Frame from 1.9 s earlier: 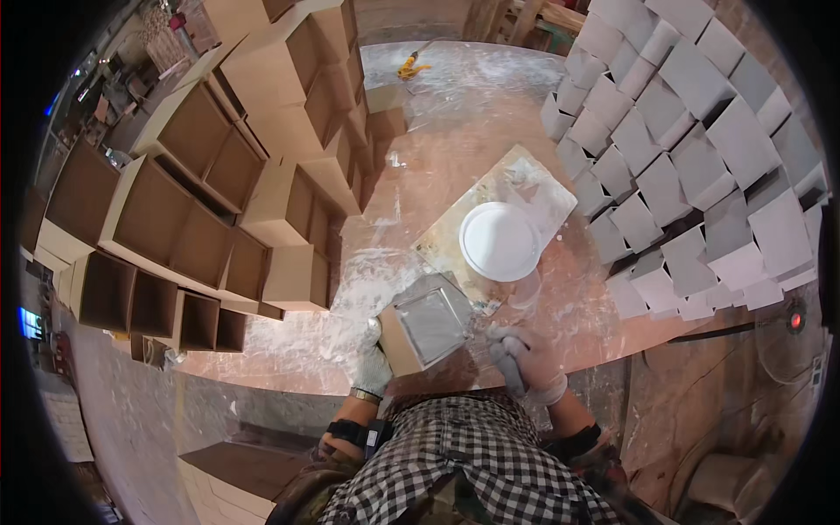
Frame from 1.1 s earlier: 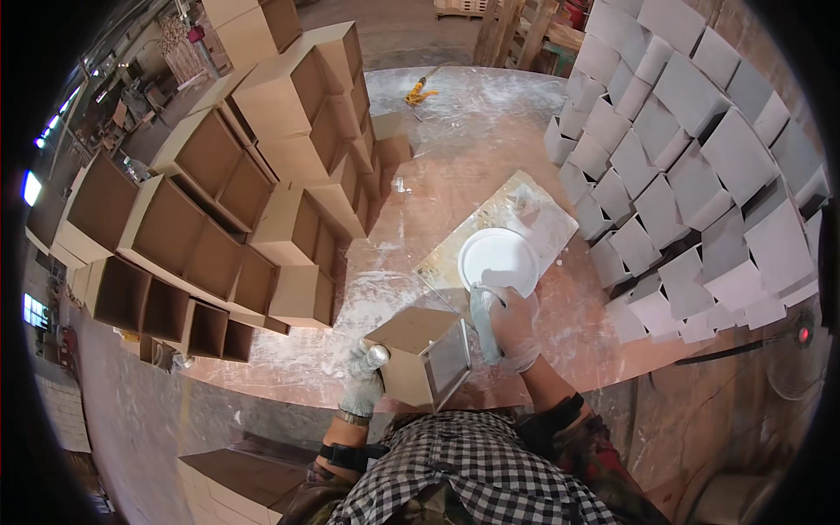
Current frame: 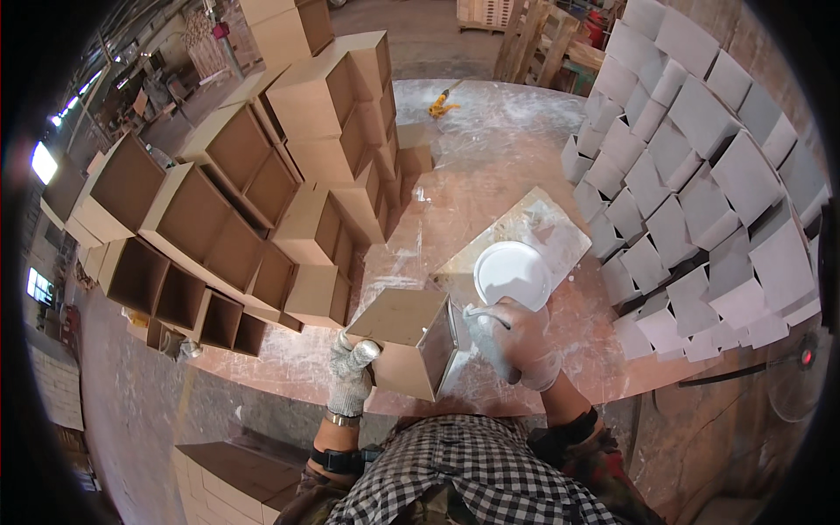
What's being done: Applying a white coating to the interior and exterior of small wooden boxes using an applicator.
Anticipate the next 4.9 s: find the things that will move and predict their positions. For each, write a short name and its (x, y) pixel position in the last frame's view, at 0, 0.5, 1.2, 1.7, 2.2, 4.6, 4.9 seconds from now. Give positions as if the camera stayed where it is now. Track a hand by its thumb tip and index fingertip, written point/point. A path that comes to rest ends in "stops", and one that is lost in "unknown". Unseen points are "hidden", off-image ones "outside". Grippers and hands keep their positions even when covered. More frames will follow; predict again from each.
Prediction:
small wooden box: (407, 341) (397, 338) (425, 321) (433, 329) stops
paint-soaked applicator pad: (488, 341) (455, 317) (503, 358) (460, 309) (457, 300) (474, 315) (464, 391)
left hand: (370, 351)/(370, 329) (376, 355)/(373, 333) (448, 360)/(442, 354) (419, 366)/(415, 351) (425, 362)/(417, 354) (434, 359)/(424, 348) (428, 361)/(420, 347)
right hand: (487, 319)/(478, 310) (452, 326)/(451, 319) (503, 335)/(497, 327) (457, 309)/(453, 304) (454, 298)/(454, 293) (474, 294)/(480, 299) (459, 369)/(465, 371)

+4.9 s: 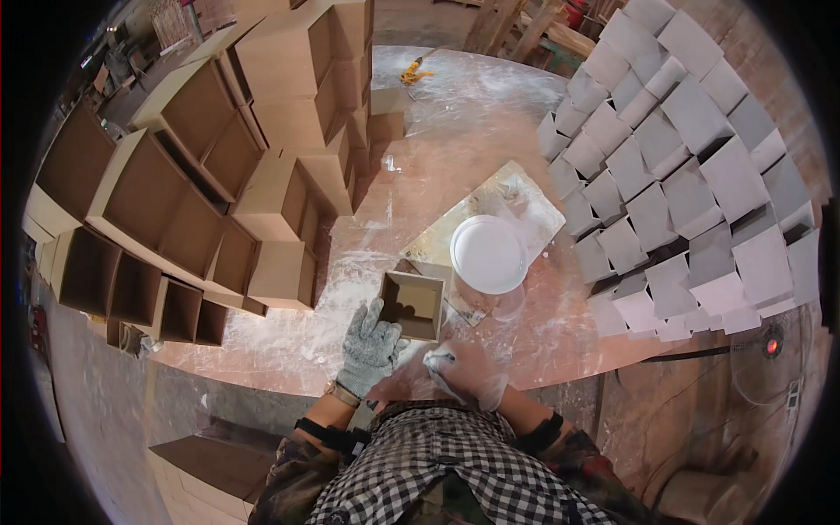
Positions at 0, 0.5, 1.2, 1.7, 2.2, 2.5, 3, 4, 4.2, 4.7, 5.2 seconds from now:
small wooden box: (411, 304) (409, 303) (412, 306) (408, 305) (405, 303) (415, 300) (418, 308) (418, 305) (419, 307) (427, 297) (402, 315)
paint-soaked applicator pad: (444, 373) (477, 334) (453, 293) (459, 345) (446, 361) (485, 339) (439, 352) (438, 352) (448, 391) (511, 360) (469, 337)
left hand: (403, 343)/(394, 329) (442, 334)/(427, 311) (416, 345)/(412, 336) (412, 345)/(411, 337) (410, 344)/(412, 337) (444, 323)/(434, 309) (403, 348)/(404, 339) (412, 349)/(410, 340) (413, 348)/(410, 340) (418, 312)/(413, 306) (392, 300)/(393, 298)
right hand: (438, 350)/(442, 352) (475, 305)/(471, 305) (444, 278)/(450, 279) (447, 315)/(449, 314) (445, 346)/(447, 343) (484, 311)/(480, 312) (433, 335)/(439, 333) (436, 336)/(440, 339) (440, 385)/(438, 377) (482, 372)/(497, 333) (462, 323)/(460, 306)

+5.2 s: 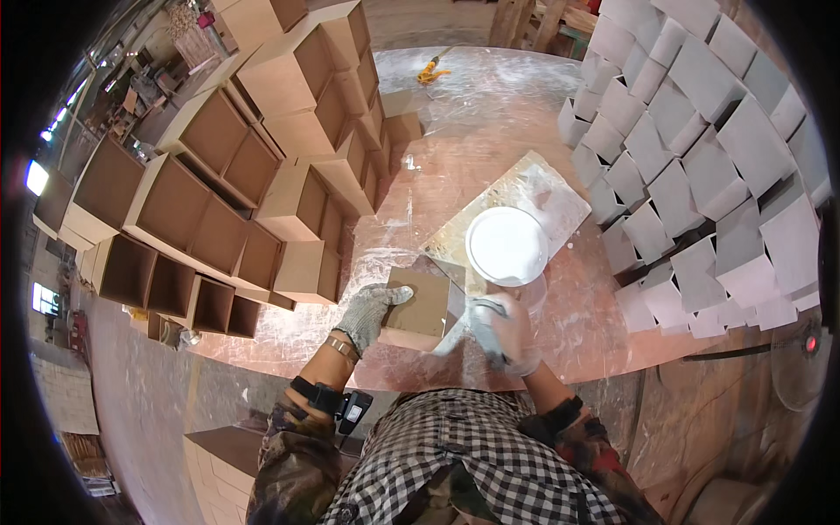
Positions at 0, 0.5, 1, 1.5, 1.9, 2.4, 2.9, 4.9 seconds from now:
small wooden box: (417, 307) (412, 320) (425, 313) (444, 317) (448, 317) (448, 323) (444, 323) (438, 327)
paint-soaked applicator pad: (483, 329) (444, 319) (513, 283) (516, 263) (523, 280) (502, 298) (465, 339) (440, 325)
left hand: (406, 292)/(410, 291) (404, 359)/(402, 337) (421, 353)/(417, 337) (436, 357)/(437, 341) (442, 358)/(441, 342) (447, 364)/(444, 350) (444, 365)/(441, 347) (458, 361)/(451, 342)
right hand: (476, 315)/(475, 299) (442, 320)/(438, 309) (512, 262)/(511, 256) (513, 250)/(513, 246) (518, 267)/(518, 262) (494, 291)/(487, 281) (463, 336)/(456, 332) (439, 316)/(438, 314)

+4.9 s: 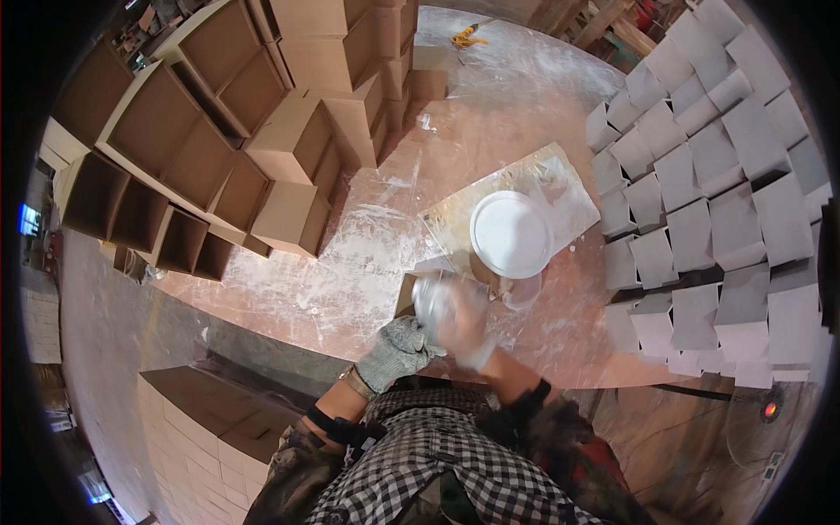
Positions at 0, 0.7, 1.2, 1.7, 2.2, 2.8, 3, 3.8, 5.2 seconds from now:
small wooden box: (423, 304) (439, 310) (438, 309) (433, 308) (425, 310) (428, 307) (415, 311) (399, 326) (413, 318)
paint-soaked applicator pad: (430, 306) (454, 268) (470, 273) (449, 287) (429, 274) (531, 338) (493, 316) (428, 341) (460, 335)
left hand: (437, 344)/(434, 323) (435, 350)/(437, 333) (429, 349)/(431, 334) (429, 349)/(429, 332) (431, 353)/(427, 336) (413, 349)/(416, 333) (396, 359)/(400, 340) (393, 365)/(391, 351) (401, 357)/(402, 338)
right hand: (431, 296)/(431, 294) (463, 256)/(459, 247) (470, 266)/(471, 255) (449, 278)/(449, 268) (418, 274)/(425, 263) (540, 315)/(545, 304) (520, 297)/(514, 286) (432, 341)/(430, 327) (463, 328)/(455, 329)

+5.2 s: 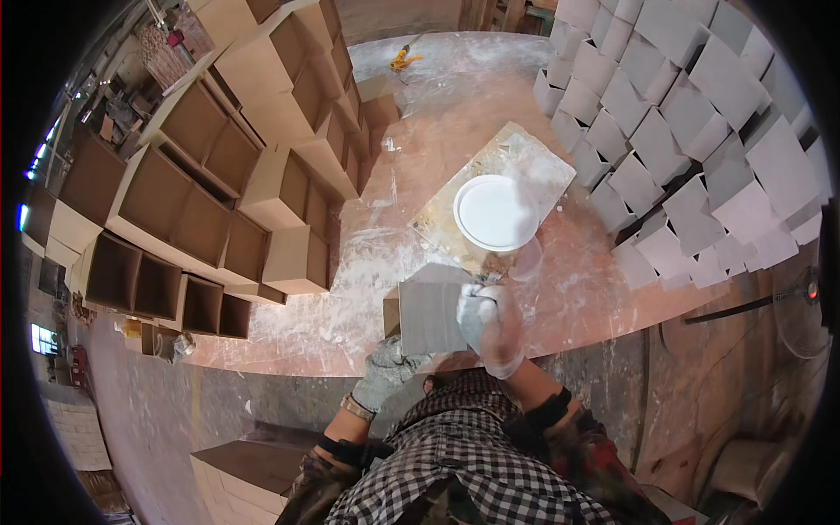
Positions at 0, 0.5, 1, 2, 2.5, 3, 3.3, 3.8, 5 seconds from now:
small wooden box: (428, 318) (426, 319) (419, 314) (435, 314) (436, 314) (436, 316) (436, 314) (451, 317) (448, 324)
paint-soaked applicator pad: (472, 315) (434, 236) (515, 279) (468, 320) (470, 338) (468, 319) (444, 343) (448, 279) (463, 310)
left hand: (428, 357)/(424, 339) (431, 358)/(427, 344) (415, 356)/(414, 342) (441, 365)/(436, 331) (444, 357)/(441, 340) (451, 355)/(446, 341) (452, 358)/(441, 341) (468, 354)/(465, 341) (469, 358)/(463, 349)
right hand: (473, 307)/(466, 310) (446, 228)/(441, 220) (531, 246)/(520, 236) (469, 313)/(466, 305) (468, 338)/(474, 333) (466, 302)/(468, 301) (441, 329)/(440, 326) (440, 288)/(441, 282) (450, 299)/(448, 296)

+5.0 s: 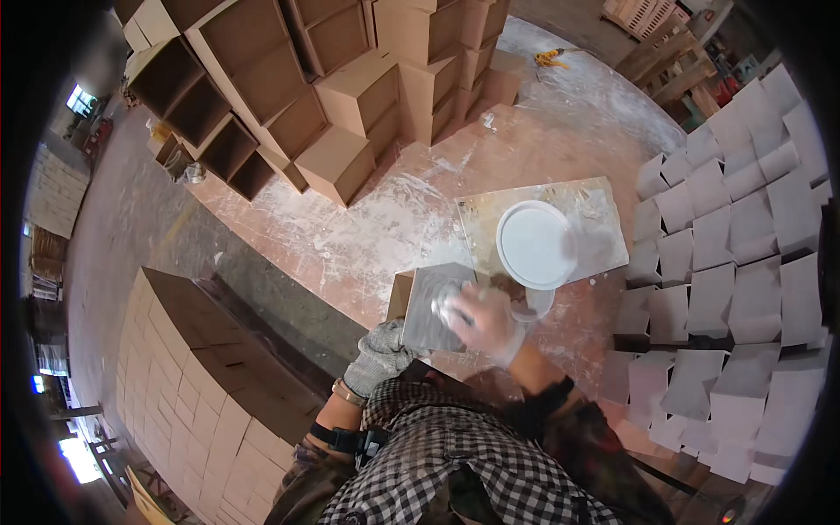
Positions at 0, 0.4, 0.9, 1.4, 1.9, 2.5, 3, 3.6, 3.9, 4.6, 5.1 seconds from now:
small wooden box: (429, 308) (432, 309) (434, 308) (435, 311) (434, 309) (422, 309) (425, 307) (436, 301) (427, 304) (419, 284) (450, 293)
paint-soaked applicator pad: (450, 308) (454, 270) (442, 346) (448, 278) (470, 251) (426, 298) (428, 294) (450, 377) (528, 358) (505, 355) (472, 298)
left hand: (426, 351)/(426, 340) (419, 349)/(423, 340) (427, 354)/(424, 338) (431, 354)/(433, 340) (420, 349)/(426, 339) (424, 356)/(425, 343) (434, 346)/(431, 333) (432, 349)/(434, 339) (421, 354)/(421, 344) (429, 333)/(428, 321) (451, 276)/(455, 274)
right hand: (446, 290)/(446, 286) (459, 269)/(455, 264) (442, 347)/(440, 340) (457, 271)/(456, 269) (477, 239)/(479, 238) (424, 289)/(431, 286) (434, 283)/(428, 278) (462, 369)/(450, 366) (550, 332)/(541, 320) (522, 328)/(509, 324) (473, 291)/(475, 288)

